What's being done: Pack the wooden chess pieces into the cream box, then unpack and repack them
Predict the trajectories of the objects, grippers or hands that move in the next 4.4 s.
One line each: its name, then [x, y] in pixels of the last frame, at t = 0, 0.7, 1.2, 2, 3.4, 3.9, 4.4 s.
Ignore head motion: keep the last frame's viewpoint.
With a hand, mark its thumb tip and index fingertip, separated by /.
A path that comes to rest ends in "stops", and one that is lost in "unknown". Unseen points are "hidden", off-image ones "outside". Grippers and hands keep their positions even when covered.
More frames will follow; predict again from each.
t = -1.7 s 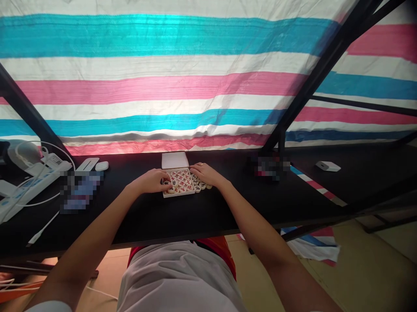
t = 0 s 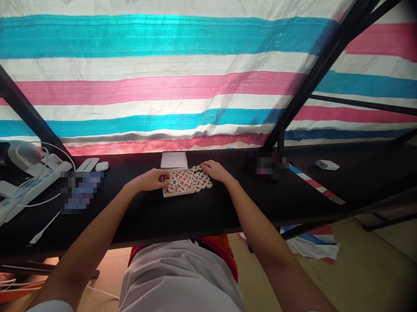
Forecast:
round wooden chess piece with black character: [166, 180] [167, 180] [180, 173] [217, 173] [210, 175] stops
round wooden chess piece with black character: hidden hidden hidden hidden [171, 181] [183, 173] [219, 179]
left hand: [170, 184]/[169, 183] [171, 183]/[171, 182] [182, 176]/[177, 175] [177, 187]/[175, 184] [178, 185]/[175, 186] [180, 179]/[177, 181] [174, 195]/[171, 190]
right hand: [202, 165]/[199, 167] [206, 161]/[201, 162] [187, 173]/[184, 171] [217, 173]/[221, 174] [210, 167]/[213, 169] [185, 177]/[184, 171] [215, 180]/[224, 179]

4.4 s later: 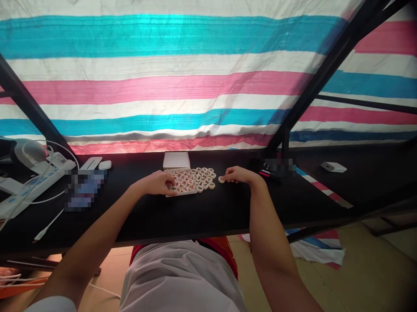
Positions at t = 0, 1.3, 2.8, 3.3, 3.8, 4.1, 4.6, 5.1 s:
round wooden chess piece with black character: hidden [192, 177] [217, 187] stops
left hand: [176, 195]/[173, 190] [183, 180]/[184, 171] [173, 179]/[173, 180] [185, 188]/[185, 185] [203, 211]/[201, 200] [187, 187]/[188, 184] [171, 177]/[171, 178] [165, 176]/[173, 174]
right hand: [218, 180]/[227, 180] [193, 180]/[199, 184] [218, 187]/[225, 189] [213, 162]/[213, 164] [207, 161]/[204, 167] [208, 161]/[206, 166] [212, 162]/[210, 166] [211, 164]/[209, 168]

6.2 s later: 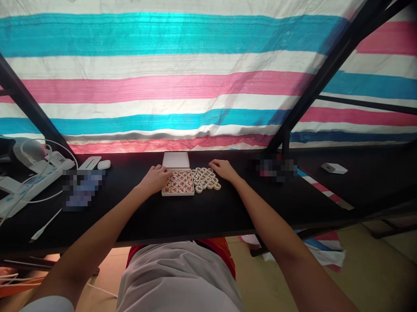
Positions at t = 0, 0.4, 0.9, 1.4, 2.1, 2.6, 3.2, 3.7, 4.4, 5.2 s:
round wooden chess piece with red character: hidden hidden hidden hidden hidden [167, 174] [157, 171] [160, 171] hidden hidden
round wooden chess piece with red character: hidden hidden hidden hidden hidden hidden [166, 179] [166, 179] [167, 178] [163, 171]
left hand: [168, 177]/[172, 176] [169, 178]/[172, 178] [170, 177]/[172, 176] [170, 177]/[171, 177] [171, 178]/[173, 175] [173, 178]/[171, 178] [159, 171]/[158, 172] [158, 172]/[160, 169] [172, 179]/[171, 179] [163, 173]/[165, 172]

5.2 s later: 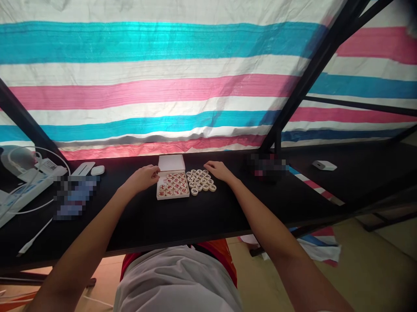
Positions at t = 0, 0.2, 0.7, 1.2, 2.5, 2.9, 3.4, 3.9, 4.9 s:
left hand: [158, 177]/[160, 175] [155, 183]/[155, 183] [158, 179]/[158, 180] [161, 177]/[161, 179] [170, 184]/[170, 185] [169, 184]/[169, 184] [170, 184]/[171, 183] [168, 182]/[171, 183] [170, 182]/[173, 180]

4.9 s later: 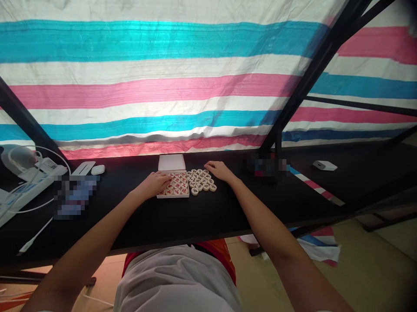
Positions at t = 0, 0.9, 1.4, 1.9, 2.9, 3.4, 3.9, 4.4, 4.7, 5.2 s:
round wooden chess piece with red character: [164, 178] [144, 178] [148, 184] [153, 185] stops
left hand: [170, 182]/[173, 180] [147, 179]/[143, 180] [152, 186]/[151, 180] [156, 186]/[155, 177] [152, 184]/[156, 175] [152, 185]/[156, 176] [153, 179]/[156, 176] [171, 188]/[168, 188] [169, 187]/[168, 186] [163, 181]/[166, 179]

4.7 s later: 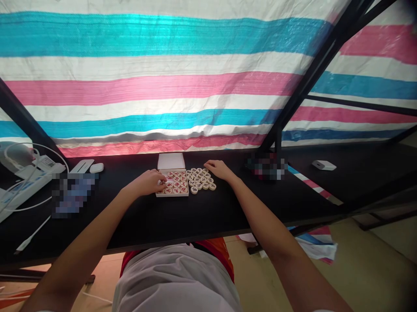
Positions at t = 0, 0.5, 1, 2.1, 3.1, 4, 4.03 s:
round wooden chess piece with red character: [161, 183] [158, 178] [140, 176] [152, 189] hidden [152, 189] [152, 189]
left hand: [168, 186]/[167, 184] [163, 180]/[166, 177] [142, 179]/[144, 175] [154, 185]/[151, 185] [164, 191]/[166, 189] [150, 173]/[152, 170] [151, 173]/[152, 169]

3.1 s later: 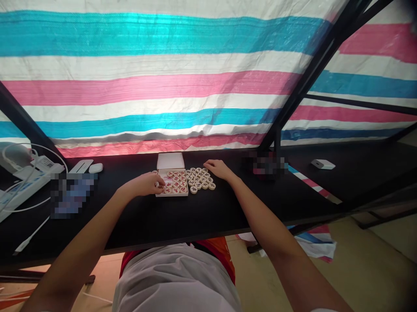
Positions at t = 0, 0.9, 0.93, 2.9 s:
left hand: [164, 191]/[165, 189] [150, 173]/[151, 170] [150, 173]/[151, 169] unknown

